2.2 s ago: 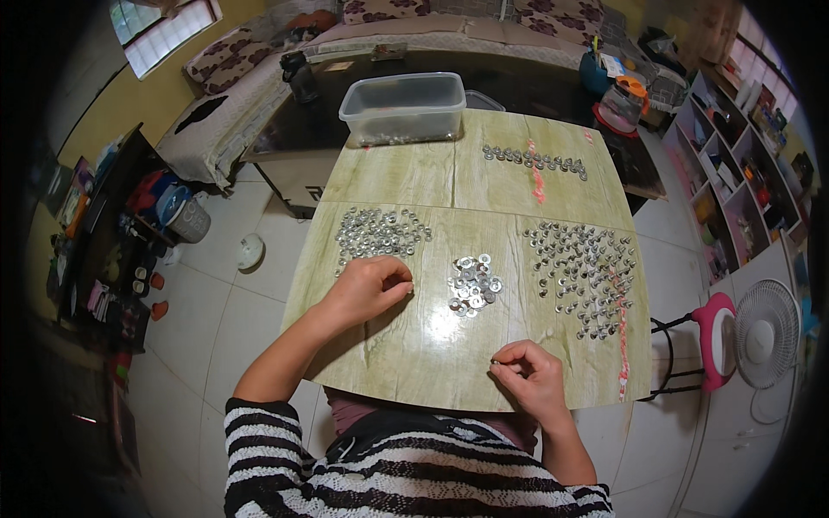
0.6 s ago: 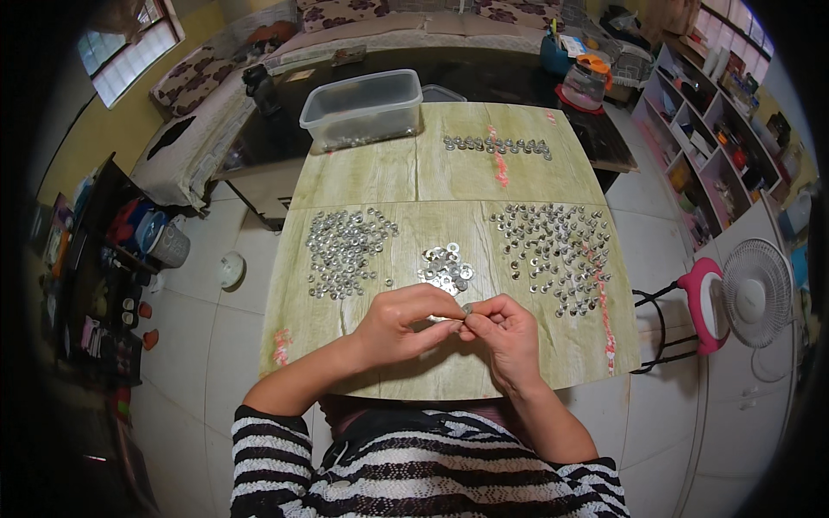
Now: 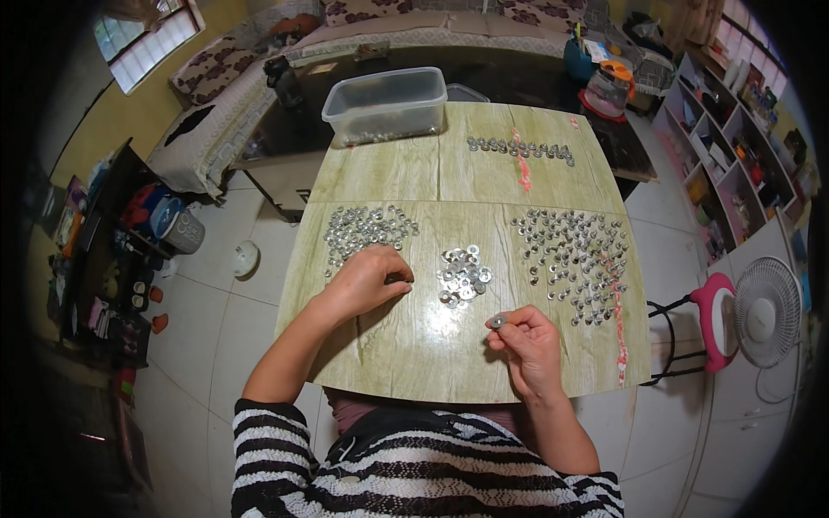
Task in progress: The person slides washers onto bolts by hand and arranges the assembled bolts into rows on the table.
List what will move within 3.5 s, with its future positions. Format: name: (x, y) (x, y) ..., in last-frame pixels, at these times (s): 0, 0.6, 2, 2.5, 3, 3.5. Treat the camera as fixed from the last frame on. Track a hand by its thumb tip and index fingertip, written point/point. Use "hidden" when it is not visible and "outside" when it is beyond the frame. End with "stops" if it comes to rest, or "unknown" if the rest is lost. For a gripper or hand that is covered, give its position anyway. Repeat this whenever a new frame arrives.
short steel bolt: (496, 322) (477, 332) (473, 332) (471, 334) hidden hidden
flat steel washer: (496, 321) (476, 330) (471, 332) (470, 334) hidden hidden
small steel nut: (411, 286) (475, 331) (472, 330) hidden hidden hidden
left hand: (405, 288)/(407, 276) (467, 331)/(473, 320) (462, 328)/(464, 318) (463, 334)/(467, 324) (463, 341)/(470, 329) (462, 343)/(469, 329)
right hand: (503, 325)/(504, 320) (485, 333)/(486, 326) (478, 333)/(466, 331) stops

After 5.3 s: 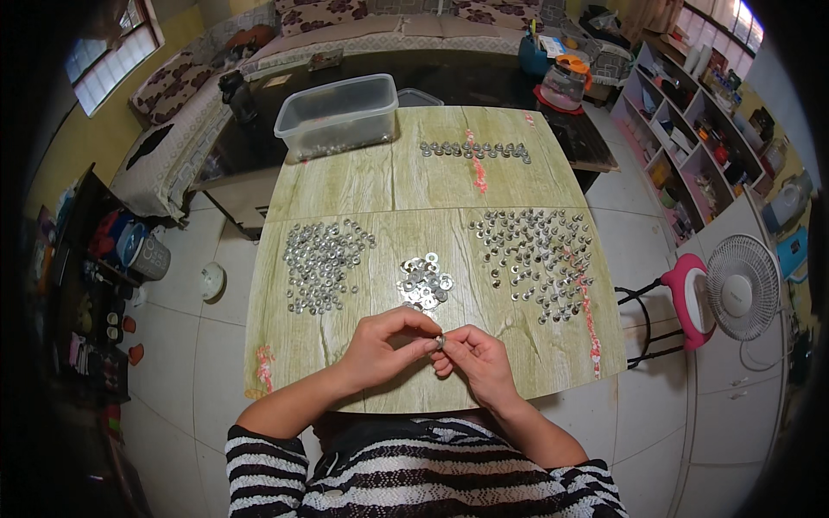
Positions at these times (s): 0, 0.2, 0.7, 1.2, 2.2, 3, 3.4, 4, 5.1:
short steel bolt: (440, 341) (442, 341) (442, 341) (442, 341) (443, 340) (446, 347) (464, 344) hidden (515, 153)
left hand: (429, 346)/(434, 330) (430, 345)/(435, 328) (433, 344)/(435, 328) (431, 345)/(434, 333) (432, 348)/(434, 336) (435, 351)/(437, 340) (452, 346)/(457, 335) (505, 165)/(507, 157) (509, 152)/(516, 146)
right hand: (449, 342)/(439, 342) (450, 341)/(440, 341) (451, 340)/(441, 342) (450, 341)/(440, 345) (454, 337)/(439, 353) (453, 341)/(443, 365) (471, 336)/(455, 358) (458, 369)/(461, 366) (452, 380)/(456, 374)

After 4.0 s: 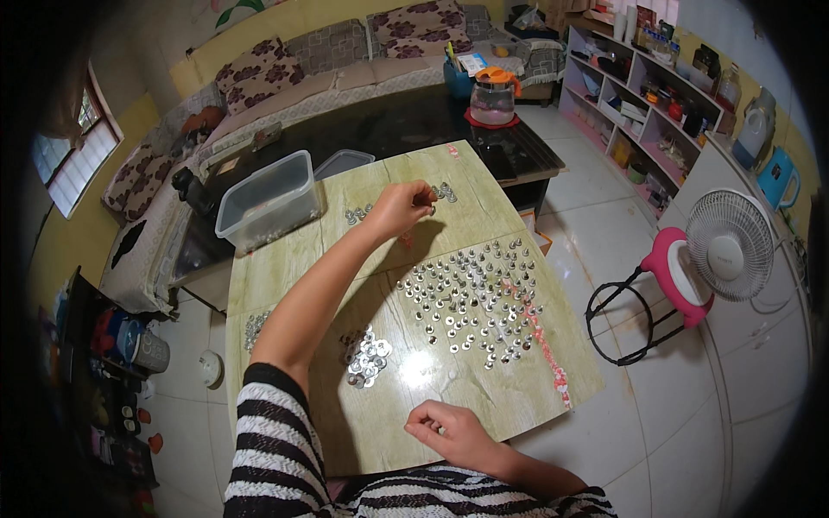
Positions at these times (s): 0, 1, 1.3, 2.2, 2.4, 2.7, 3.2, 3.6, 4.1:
short steel bolt: hidden hidden (488, 367) (492, 359) (493, 356) (489, 367) (423, 406) (402, 410) hidden
small steel nut: hidden hidden hidden hidden (305, 386) (324, 385) (310, 376) (299, 370) (299, 370)
flat steel washer: hidden hidden hidden hidden hidden hidden (357, 353) (391, 411) hidden
left hand: (429, 211)/(430, 202) (437, 194)/(442, 186) (414, 222)/(418, 210) (309, 386)/(305, 377) (303, 387)/(300, 378) (321, 385)/(318, 377) (353, 355)/(352, 345) (383, 406)/(382, 400) (392, 416)/(393, 408)
right hand: (409, 427)/(415, 424) (406, 438)/(410, 431) (407, 437)/(412, 432) (498, 367)/(504, 360) (500, 362)/(505, 359) (494, 370)/(498, 366) (431, 410)/(432, 402) (406, 418)/(406, 408) (406, 414)/(412, 400)

